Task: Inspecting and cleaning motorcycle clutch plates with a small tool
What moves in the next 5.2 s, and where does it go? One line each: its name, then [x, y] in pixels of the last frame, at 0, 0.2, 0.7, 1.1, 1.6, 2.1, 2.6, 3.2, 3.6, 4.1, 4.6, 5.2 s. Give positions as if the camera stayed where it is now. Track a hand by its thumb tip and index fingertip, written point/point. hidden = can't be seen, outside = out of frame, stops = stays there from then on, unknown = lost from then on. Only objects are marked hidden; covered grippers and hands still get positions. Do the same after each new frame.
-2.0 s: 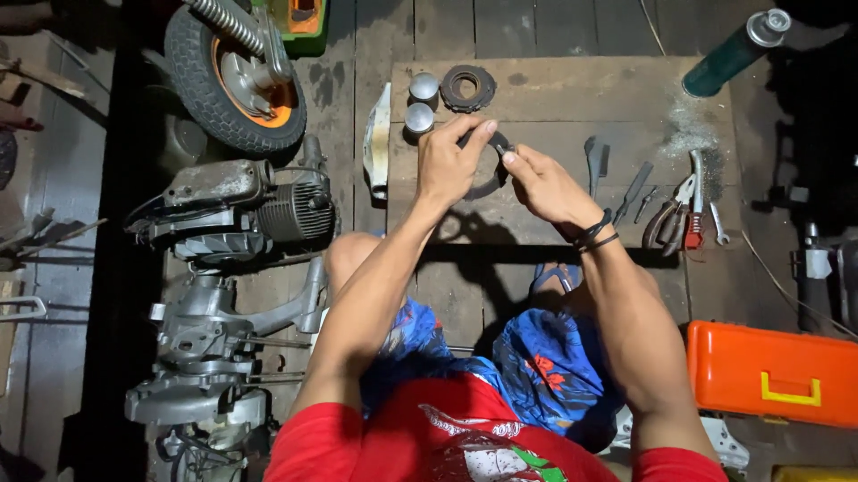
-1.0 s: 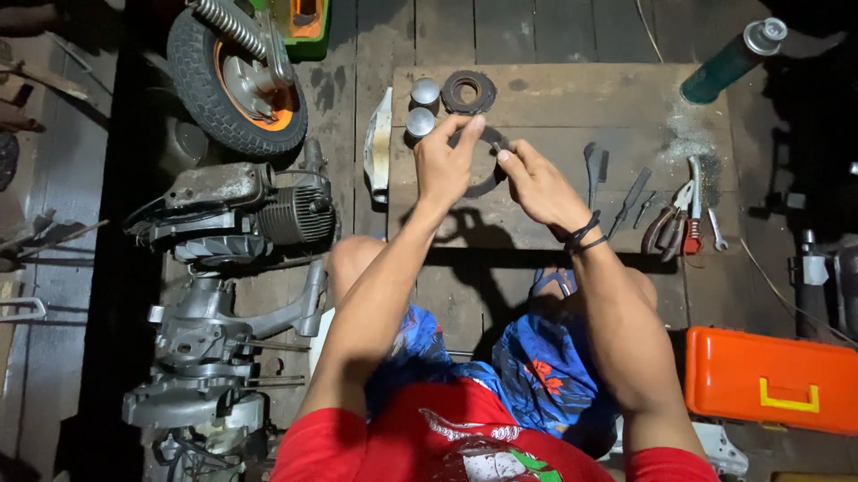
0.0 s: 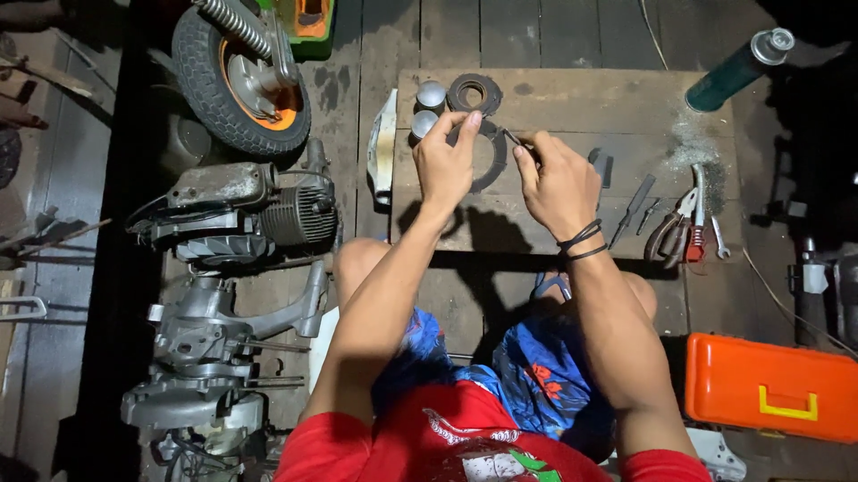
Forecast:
dark clutch plate ring: [471, 157] [471, 158] [470, 157] [472, 158] [465, 155] [468, 156] [467, 156] [470, 157] [470, 160] [474, 158] [470, 164] [486, 168]
small thin metal scraping tool: [517, 142] [519, 143] [517, 143] [515, 143] [504, 145] [507, 143] [506, 143] [513, 142] [512, 147] [525, 135] [580, 131] [568, 132]
left hand: [476, 117]/[476, 122] [478, 118]/[479, 123] [476, 118]/[477, 123] [473, 117]/[474, 122] [471, 117]/[473, 122] [468, 117]/[470, 123] [468, 119]/[471, 124] [470, 120]/[473, 125] [471, 121]/[473, 127] [471, 122]/[473, 127] [468, 124]/[470, 132] [488, 129]/[490, 134]
right hand: [521, 148]/[521, 142] [523, 148]/[524, 144] [514, 151]/[522, 151] [513, 151]/[528, 156] [511, 151]/[521, 153] [512, 149]/[523, 153] [510, 154]/[523, 160] [513, 152]/[525, 155] [513, 154]/[525, 159] [526, 148]/[540, 155] [561, 135]/[560, 135] [568, 141]/[564, 137]

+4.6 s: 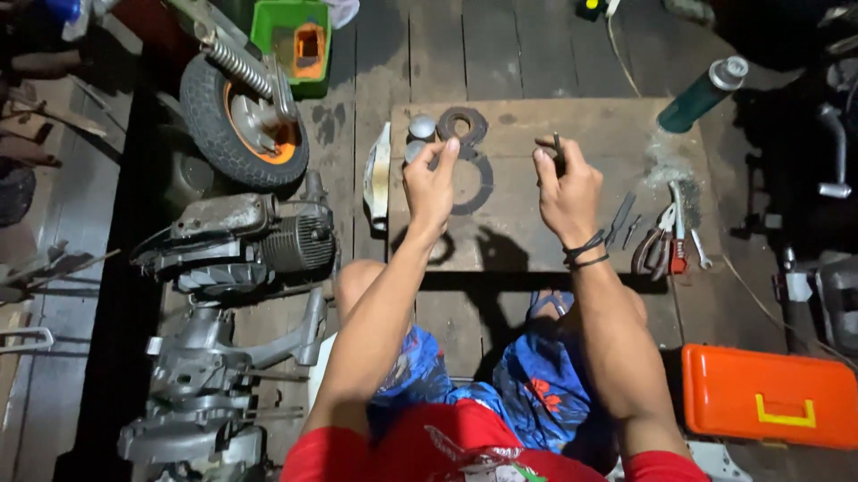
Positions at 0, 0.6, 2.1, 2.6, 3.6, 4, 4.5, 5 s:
dark clutch plate ring: [459, 181] [473, 184] [468, 193] [474, 199] [470, 193] [469, 194] [468, 191] [464, 188]
small thin metal scraping tool: [558, 146] [547, 147] hidden hidden [550, 155] [568, 145] [549, 158] [523, 164]
left hand: [455, 144]/[457, 151] [474, 147]/[475, 152] [472, 159]/[472, 163] [483, 171]/[482, 175] [476, 164]/[476, 167] [475, 164]/[475, 168] [473, 162]/[473, 164] [469, 160]/[471, 159]
right hand: [541, 150]/[540, 150] [548, 156]/[544, 153] [552, 154]/[538, 188] [551, 151]/[542, 191] [553, 156]/[545, 163] [566, 152]/[566, 139] [553, 163]/[550, 156] [530, 174]/[527, 168]

